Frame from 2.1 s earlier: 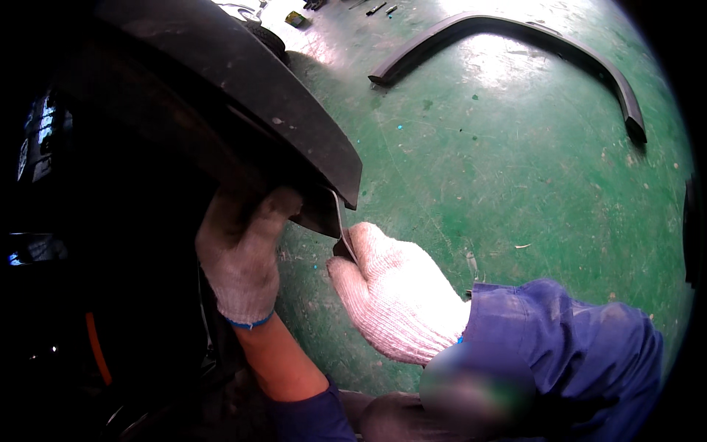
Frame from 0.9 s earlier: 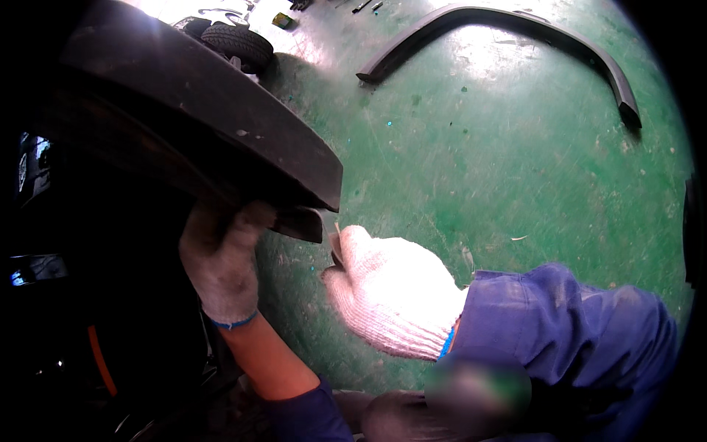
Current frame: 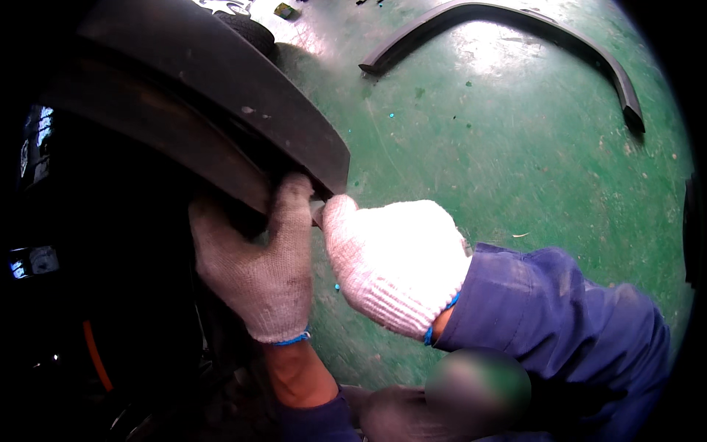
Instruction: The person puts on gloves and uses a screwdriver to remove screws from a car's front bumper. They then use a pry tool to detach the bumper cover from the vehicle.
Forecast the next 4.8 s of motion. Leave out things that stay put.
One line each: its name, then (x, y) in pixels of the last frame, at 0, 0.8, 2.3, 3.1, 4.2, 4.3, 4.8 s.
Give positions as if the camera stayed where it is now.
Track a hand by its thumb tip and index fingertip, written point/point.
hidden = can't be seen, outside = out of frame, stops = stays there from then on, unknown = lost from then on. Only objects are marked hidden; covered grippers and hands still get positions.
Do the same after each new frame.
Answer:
flat metal pry tool: (319, 217) (392, 242) (372, 260) (356, 236) (366, 270) (362, 265) (356, 226)
left hand: (288, 175)/(237, 162) (363, 247)/(356, 228) (303, 196)/(268, 164) (317, 180)/(288, 169) (306, 200)/(273, 171) (306, 198)/(272, 170) (312, 202)/(282, 184)
right hand: (349, 247)/(357, 227) (375, 261)/(375, 251) (360, 284)/(364, 260) (366, 284)/(374, 270) (352, 296)/(368, 289) (348, 295)/(363, 282) (376, 256)/(385, 245)

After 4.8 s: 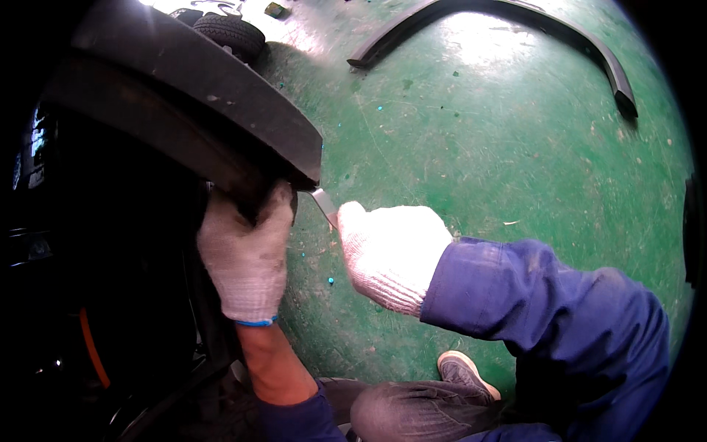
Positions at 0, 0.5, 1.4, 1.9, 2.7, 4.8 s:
flat metal pry tool: (330, 212) (318, 232) (340, 241) (333, 243) (311, 207) (555, 216)
left hand: (284, 188)/(257, 173) (278, 193)/(259, 171) (279, 194)/(259, 170) (279, 192)/(260, 171) (281, 199)/(258, 180) (258, 178)/(234, 182)
right hand: (351, 241)/(361, 230) (317, 260)/(331, 245) (332, 265)/(345, 262) (320, 266)/(339, 260) (342, 239)/(355, 229) (507, 263)/(501, 255)

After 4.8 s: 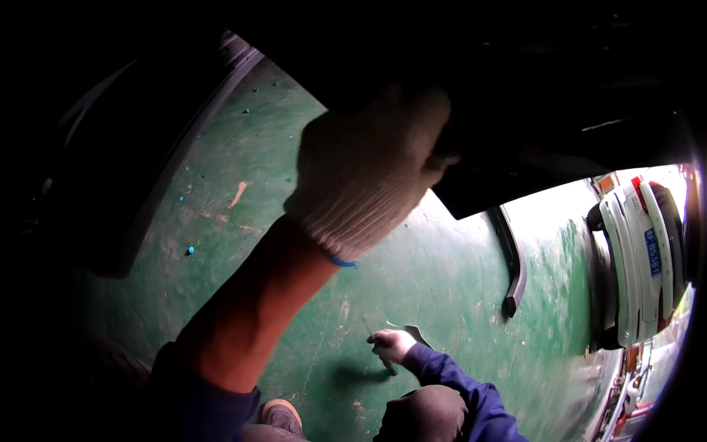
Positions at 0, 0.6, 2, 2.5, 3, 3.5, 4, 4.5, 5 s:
green-handled screwdriver: (379, 347) (501, 235) (351, 278) (361, 256) (354, 243) (351, 248) (371, 241) stops
left hand: (439, 153)/(429, 125) (443, 215)/(414, 191) (299, 337)/(316, 275) (325, 340)/(322, 258) (306, 339)/(280, 242) (304, 341)/(289, 244) (319, 339)/(318, 245) (325, 336)/(319, 244) (322, 336)/(329, 247)
right hand: (375, 351)/(370, 343) (499, 257)/(479, 236) (513, 170)/(504, 145) (527, 173)/(519, 135) (457, 265)/(474, 212) (374, 217)/(441, 158) (376, 220)/(438, 160) (380, 221)/(441, 159) (382, 221)/(437, 163)

